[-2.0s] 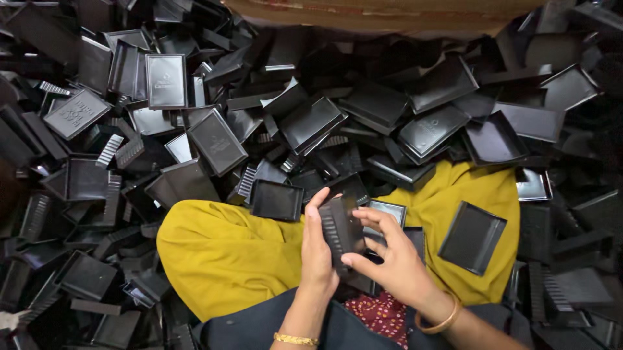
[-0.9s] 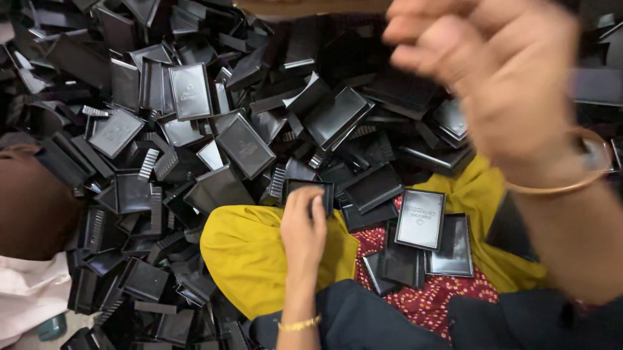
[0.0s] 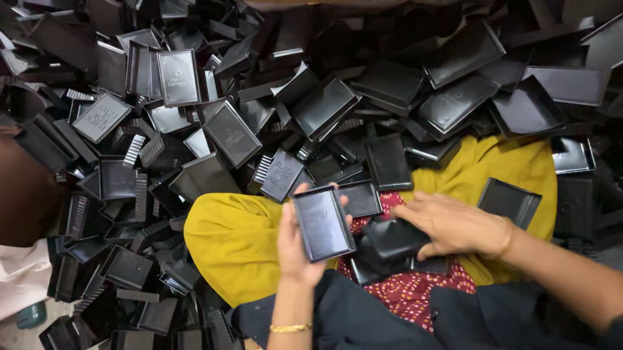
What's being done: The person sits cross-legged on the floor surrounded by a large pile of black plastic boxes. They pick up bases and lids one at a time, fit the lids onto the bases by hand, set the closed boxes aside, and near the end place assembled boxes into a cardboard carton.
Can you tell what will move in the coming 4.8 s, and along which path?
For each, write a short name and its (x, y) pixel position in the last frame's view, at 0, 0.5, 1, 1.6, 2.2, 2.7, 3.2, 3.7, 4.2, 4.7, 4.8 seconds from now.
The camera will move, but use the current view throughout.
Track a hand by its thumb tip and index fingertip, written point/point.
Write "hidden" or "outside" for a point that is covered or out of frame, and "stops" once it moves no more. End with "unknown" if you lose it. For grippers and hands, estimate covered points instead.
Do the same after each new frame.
black ribbed box base: (323, 224) (356, 226) (360, 241) hidden hidden hidden hidden hidden hidden hidden hidden
black plastic lid: (394, 238) (369, 212) (361, 231) hidden hidden hidden hidden hidden hidden hidden hidden
black ribbed box base: (358, 199) (358, 199) (358, 199) (355, 201) (289, 212) (263, 229) (324, 230) (366, 240) (361, 234) (373, 249) (366, 251)
black plastic lid: (433, 151) (433, 151) (433, 151) (433, 151) (433, 151) (433, 151) (414, 153) (406, 196) (383, 226) (375, 238) (366, 240)
left hand: (286, 206)/(307, 187) (329, 202)/(348, 188) (315, 202)/(333, 216) (345, 221)/(338, 200) (260, 244)/(253, 188) (209, 251)/(214, 185) (277, 205)/(313, 183) (358, 202)/(368, 185) (330, 200)/(348, 178) (345, 201)/(347, 216) (329, 208)/(335, 224)
right hand: (422, 250)/(394, 210) (374, 242)/(386, 211) (376, 276)/(392, 254) (385, 258)/(347, 211) (398, 262)/(378, 233) (411, 248)/(398, 215) (417, 157)/(441, 140) (415, 238)/(432, 179) (407, 259)/(410, 197) (393, 272)/(386, 238) (378, 274)/(384, 245)

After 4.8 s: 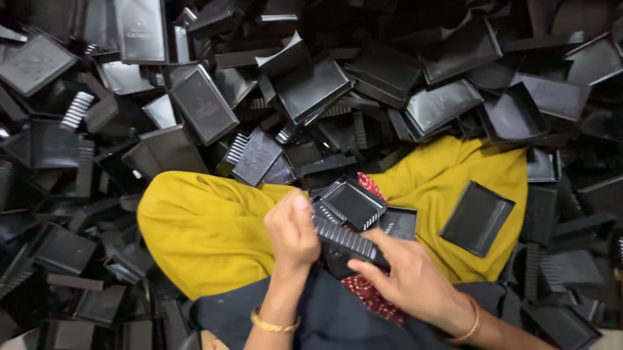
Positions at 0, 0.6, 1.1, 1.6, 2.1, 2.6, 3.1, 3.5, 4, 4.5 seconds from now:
black ribbed box base: (328, 170) (331, 162) (371, 203) (360, 205) (366, 208) (371, 235) (358, 177) hidden hidden hidden
black plastic lid: (477, 218) (477, 218) (413, 175) (381, 203) (406, 190) (384, 227) (362, 165) hidden hidden hidden
black ribbed box base: hidden (325, 204) (325, 204) (325, 204) hidden hidden hidden (337, 171) (307, 212) (344, 212)
black plastic lid: hidden hidden hidden hidden hidden hidden hidden hidden (430, 122) (363, 198)
black plastic lid: (443, 105) (443, 105) (443, 105) (443, 105) (443, 105) (443, 105) (443, 105) (443, 105) (460, 64) (452, 110)
left hand: (305, 198)/(309, 215) (328, 171)/(327, 147) (362, 192)/(365, 171) (334, 178)/(357, 159) (331, 176)/(363, 164) (355, 186)/(360, 183) (309, 173)/(317, 175) (331, 189)/(329, 163) (295, 202)/(314, 167) (343, 193)/(356, 164)
right hand: (350, 269)/(357, 240) (451, 185)/(483, 141) (426, 190)/(454, 170) (384, 234)/(400, 218) (406, 221)/(419, 186) (386, 232)/(367, 205) (395, 201)/(403, 183) (425, 138)/(432, 90) (448, 143)/(436, 90) (362, 232)/(371, 195)

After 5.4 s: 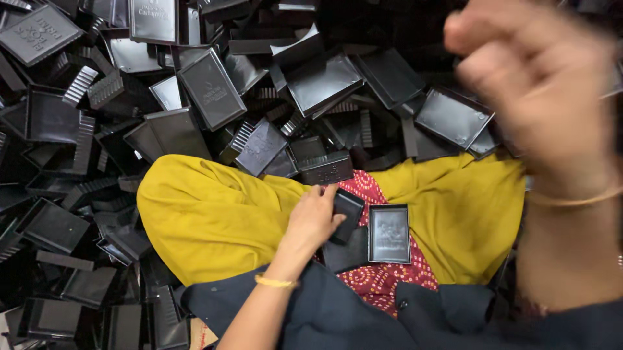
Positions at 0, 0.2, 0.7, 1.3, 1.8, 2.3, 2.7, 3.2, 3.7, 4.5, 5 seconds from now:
black ribbed box base: (346, 214) (345, 204) (350, 218) (347, 224) (343, 242) hidden hidden hidden hidden hidden hidden
black plastic lid: (454, 118) (445, 117) (381, 191) (356, 220) (348, 231) hidden hidden hidden hidden hidden hidden
black ribbed box base: (346, 251) (346, 251) hidden hidden hidden (354, 247) (345, 215) (332, 218) (332, 231) hidden hidden
black plastic lid: (526, 125) (526, 125) (526, 125) (526, 125) (526, 125) (526, 125) (381, 184) (352, 210) (337, 220) hidden hidden
black ribbed box base: (326, 167) (326, 167) (326, 167) (326, 167) (326, 167) (326, 167) (326, 167) (326, 167) (326, 167) (339, 166) (336, 212)
black plastic lid: (434, 131) (434, 131) (434, 131) (434, 131) (434, 131) (434, 131) (434, 131) (434, 131) (434, 131) (428, 139) (356, 221)
left hand: (340, 212)/(332, 183) (326, 198)/(329, 161) (337, 192)/(344, 174) (337, 188)/(350, 169) (298, 184)/(312, 206) (354, 232)/(353, 220) (327, 185)/(344, 168) (307, 184)/(339, 171) (294, 188)/(307, 202) (337, 179)/(337, 156) (307, 179)/(345, 172)
right hand: (474, 84)/(485, 46) (430, 150)/(444, 96) (376, 217)/(387, 169) (360, 252)/(349, 212) (353, 259)/(357, 231) (478, 128)/(509, 87) (405, 200)/(411, 179) (349, 237)/(364, 187) (349, 254)/(353, 226) (420, 164)/(426, 129) (348, 241)/(370, 177)

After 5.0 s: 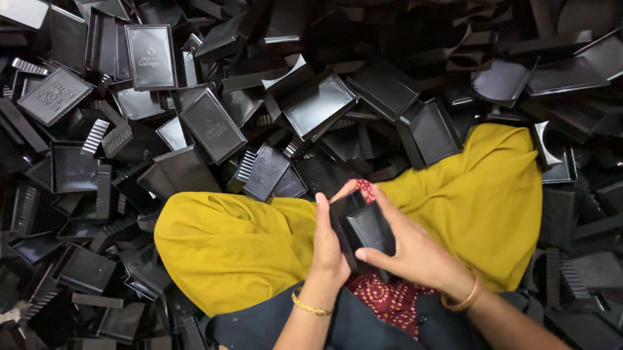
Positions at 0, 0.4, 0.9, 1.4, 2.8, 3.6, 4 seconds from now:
black ribbed box base: (348, 228) (349, 233) (357, 241) (356, 247) hidden hidden hidden
black embossed box base: (265, 172) (265, 172) (265, 172) (265, 172) (340, 232) (336, 246) hidden
black plastic lid: (430, 133) (430, 133) (430, 133) (430, 133) (360, 209) (340, 235) hidden
left hand: (318, 195)/(355, 183) (322, 196)/(360, 185) (324, 199)/(355, 192) (310, 200)/(322, 214) (309, 194)/(338, 183) (284, 202)/(305, 217) (337, 163)/(308, 147)
right hand: (366, 252)/(381, 184) (356, 247)/(371, 184) (364, 251)/(360, 197) (355, 259)/(367, 230) (366, 244)/(384, 223) (359, 261)/(364, 234) (372, 79)/(381, 48)

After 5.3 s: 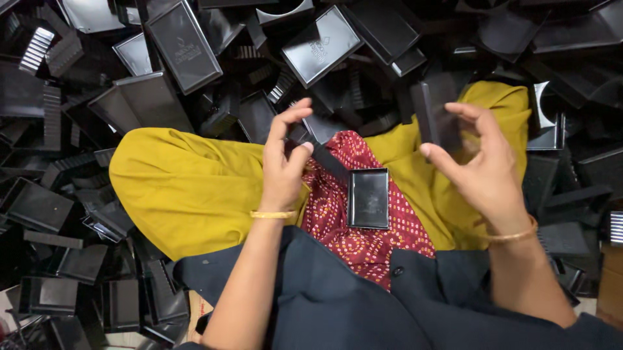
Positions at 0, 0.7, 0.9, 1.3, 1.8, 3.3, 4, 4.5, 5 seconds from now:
black ribbed box base: (319, 154) (337, 174) (336, 173) hidden hidden hidden hidden hidden hidden
black plastic lid: (435, 117) (347, 166) (341, 159) hidden hidden hidden hidden hidden hidden
black plastic lid: (369, 198) (369, 198) (369, 198) (369, 198) (330, 157) (318, 118) hidden hidden hidden
black ribbed box base: hidden hidden hidden hidden (401, 89) (331, 141) hidden hidden hidden
black ribbed box base: hidden hidden hidden hidden hidden hidden (304, 131) (325, 162) (318, 160)
black plastic lid: hidden hidden hidden hidden hidden hidden (371, 120) (343, 151) (342, 153)
glossy black plastic lid: (322, 46) (322, 46) (322, 46) (322, 46) (322, 46) (322, 46) (345, 66) (333, 68) (333, 68)
left hand: (311, 147)/(307, 112) (313, 126)/(325, 128) (293, 121)/(289, 143) (340, 139)/(334, 140) (309, 146)/(307, 136) (271, 110)/(290, 125) (299, 153)/(268, 109) (295, 128)/(323, 110) (288, 134)/(321, 114)
right hand: (426, 149)/(453, 104) (354, 186)/(337, 161) (349, 190)/(361, 164) outside/(534, 3) (393, 121)/(402, 101) (351, 152)/(362, 132) (380, 151)/(384, 92) (352, 187)/(358, 143) (341, 199)/(357, 158)

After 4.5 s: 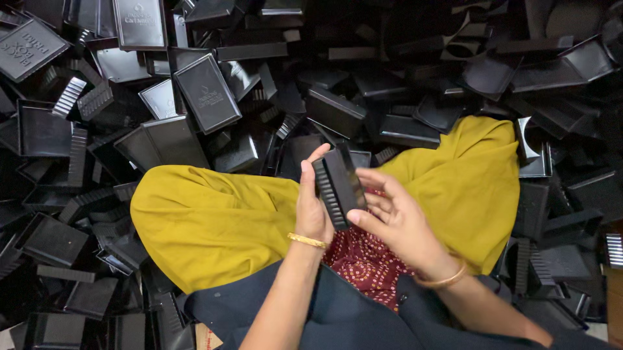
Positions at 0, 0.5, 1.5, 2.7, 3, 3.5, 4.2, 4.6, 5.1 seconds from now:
black ribbed box base: (329, 192) (323, 191) (319, 219) hidden hidden hidden hidden hidden hidden
black plastic lid: (347, 182) (346, 184) (323, 208) hidden hidden hidden hidden hidden hidden
black ribbed box base: (297, 156) (297, 156) (297, 156) (318, 159) (313, 173) (348, 203) (357, 209) (347, 213) hidden
black plastic lid: (360, 160) (360, 160) (360, 160) (360, 160) (386, 170) (383, 205) (371, 207) (355, 204) hidden
left hand: (301, 160)/(327, 143) (294, 166)/(325, 147) (271, 187)/(291, 200) (311, 162)/(307, 140) (286, 167)/(281, 143) (318, 167)/(350, 165) (337, 172)/(363, 165) (307, 156)/(318, 167) (359, 185)/(358, 168)
right hand: (356, 216)/(361, 173) (346, 228)/(360, 188) (335, 230)/(340, 204) (522, 149)/(519, 145) (398, 164)/(404, 139) (365, 214)/(383, 200) (358, 213)/(376, 184) (361, 241)/(361, 210) (419, 74)/(437, 71)

